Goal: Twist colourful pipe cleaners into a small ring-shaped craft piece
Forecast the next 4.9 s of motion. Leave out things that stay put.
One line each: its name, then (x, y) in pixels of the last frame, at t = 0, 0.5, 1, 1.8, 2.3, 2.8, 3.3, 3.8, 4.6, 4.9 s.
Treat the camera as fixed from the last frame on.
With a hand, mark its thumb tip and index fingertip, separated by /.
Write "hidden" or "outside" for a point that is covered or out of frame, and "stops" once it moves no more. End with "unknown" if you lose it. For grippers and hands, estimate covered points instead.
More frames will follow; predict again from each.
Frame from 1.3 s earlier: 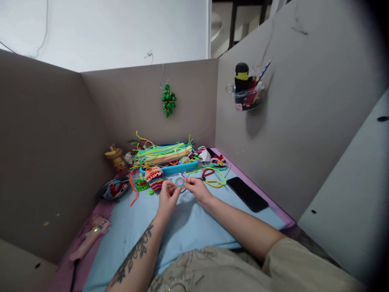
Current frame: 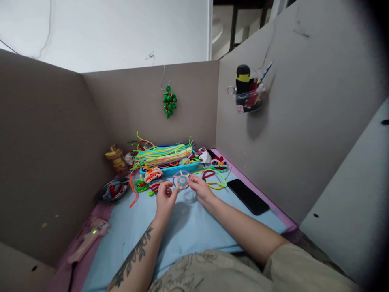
left hand: (179, 188)/(175, 184) (178, 188)/(177, 185) (178, 188)/(176, 185) (181, 189)/(180, 187) (180, 188)/(179, 187) (181, 189)/(180, 187) (183, 191)/(183, 189) (183, 190)/(177, 188) stops
right hand: (188, 180)/(191, 186) (185, 183)/(186, 183) (185, 185)/(181, 181) (184, 186)/(183, 187) (184, 190)/(183, 189) (186, 187)/(184, 186) (184, 186)/(189, 189) (184, 185)/(188, 188) (187, 182)/(187, 184) (190, 177)/(189, 181)

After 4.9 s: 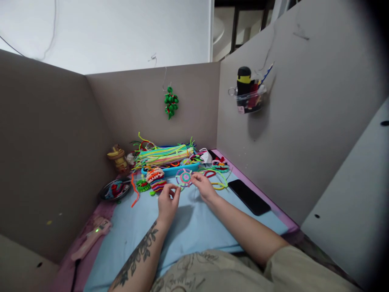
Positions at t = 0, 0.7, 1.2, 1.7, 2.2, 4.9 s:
pink, teal and purple pipe cleaner ring: (185, 178) (179, 181) (180, 185) (182, 190) (179, 181) (173, 181)
left hand: (181, 189)/(178, 188) (182, 189)/(178, 188) (182, 192)/(182, 192) (182, 194)/(178, 197) (181, 190)/(177, 196) (173, 185)/(167, 191)
right hand: (191, 177)/(190, 181) (185, 186)/(186, 182) (184, 190)/(184, 190) (183, 191)/(184, 191) (186, 183)/(186, 181) unknown

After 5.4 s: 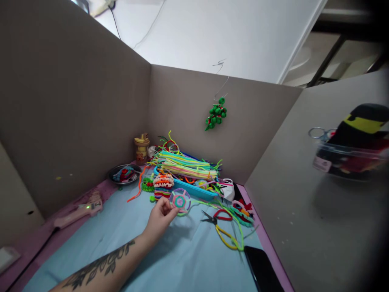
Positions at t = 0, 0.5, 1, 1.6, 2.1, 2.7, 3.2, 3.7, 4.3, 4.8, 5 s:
pink, teal and purple pipe cleaner ring: (180, 201) (174, 194) (167, 189) (168, 189) (170, 192) (173, 200) (172, 195) (183, 205) (180, 219) stops
light blue pipe cleaner: hidden hidden hidden (189, 156) (229, 124) (197, 219) (185, 203) (194, 215) (188, 219) stops
left hand: (179, 209)/(169, 211) (172, 202)/(163, 205) (167, 196)/(160, 199) (167, 197)/(160, 200) (170, 198)/(163, 201) (175, 203)/(168, 204) (170, 199)/(166, 198) (180, 210)/(180, 203) (184, 219)/(186, 212) (184, 217)/(183, 211) (184, 218)/(183, 214)

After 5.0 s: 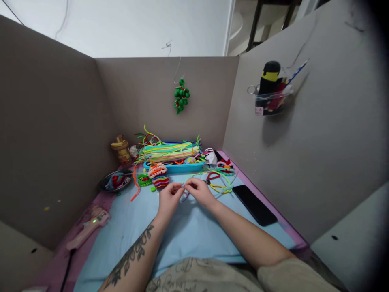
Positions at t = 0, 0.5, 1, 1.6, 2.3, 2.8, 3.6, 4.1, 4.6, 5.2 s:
pink, teal and purple pipe cleaner ring: (183, 191) (183, 192) (186, 192) (183, 192) (183, 191) (184, 190) (183, 187) (181, 179) (175, 179) (177, 179)
light blue pipe cleaner: (187, 187) (187, 187) (189, 188) (191, 181) (194, 182) (192, 184) stops
right hand: (185, 186)/(185, 188) (186, 186)/(185, 188) (185, 186)/(187, 190) (187, 185)/(183, 185) (184, 188)/(183, 190) (183, 188)/(185, 192) (191, 181)/(190, 184) (188, 180)/(187, 182) (184, 187)/(184, 185) (188, 187)/(186, 189)

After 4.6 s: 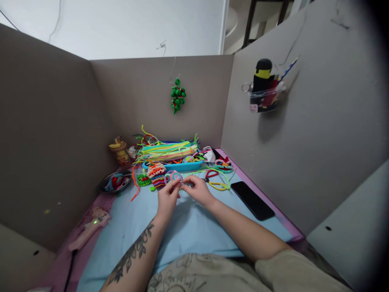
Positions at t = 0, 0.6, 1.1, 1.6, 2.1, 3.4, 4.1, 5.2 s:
pink, teal and purple pipe cleaner ring: (174, 178) (175, 178) (177, 178) (178, 178) (180, 178) (172, 178) (170, 177) (182, 182)
light blue pipe cleaner: (190, 182) (191, 183) (191, 183) (190, 184) (190, 185) (194, 173) (193, 178) (197, 179)
left hand: (180, 185)/(181, 180) (182, 187)/(184, 184) (180, 187)/(183, 187) (181, 184)/(178, 180) (179, 183)/(178, 178) (175, 181)/(173, 177) (170, 178)/(166, 173) (182, 186)/(180, 181)
right hand: (182, 185)/(183, 184) (186, 185)/(185, 187) (185, 187)/(184, 189) (185, 184)/(184, 186) (184, 186)/(184, 186) (198, 174)/(197, 174) (199, 181)/(198, 181) (192, 178)/(195, 180)

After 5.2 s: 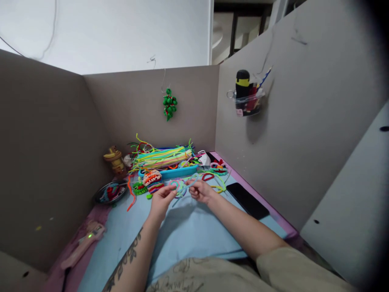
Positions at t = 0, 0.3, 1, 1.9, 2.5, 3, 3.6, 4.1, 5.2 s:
pink, teal and purple pipe cleaner ring: (177, 188) (176, 186) (170, 183) (169, 181) (176, 184) (171, 184) (171, 184) (176, 187) (176, 187)
light blue pipe cleaner: (191, 184) (197, 190) (185, 176) (175, 187) (179, 187) (170, 203) (164, 220) (179, 217) (169, 220)
left hand: (177, 191)/(175, 187) (176, 191)/(174, 186) (169, 187)/(166, 182) (170, 188)/(167, 184) (173, 188)/(170, 184) (170, 187)/(167, 184) (169, 187)/(167, 184) (174, 189)/(172, 185) (174, 190)/(172, 187)
right hand: (187, 184)/(190, 185) (186, 181)/(185, 182) (178, 191)/(181, 189) (172, 214)/(174, 215) (186, 186)/(186, 179) (167, 206)/(171, 210) (167, 243)/(170, 250) (184, 189)/(180, 188) (186, 186)/(183, 186)

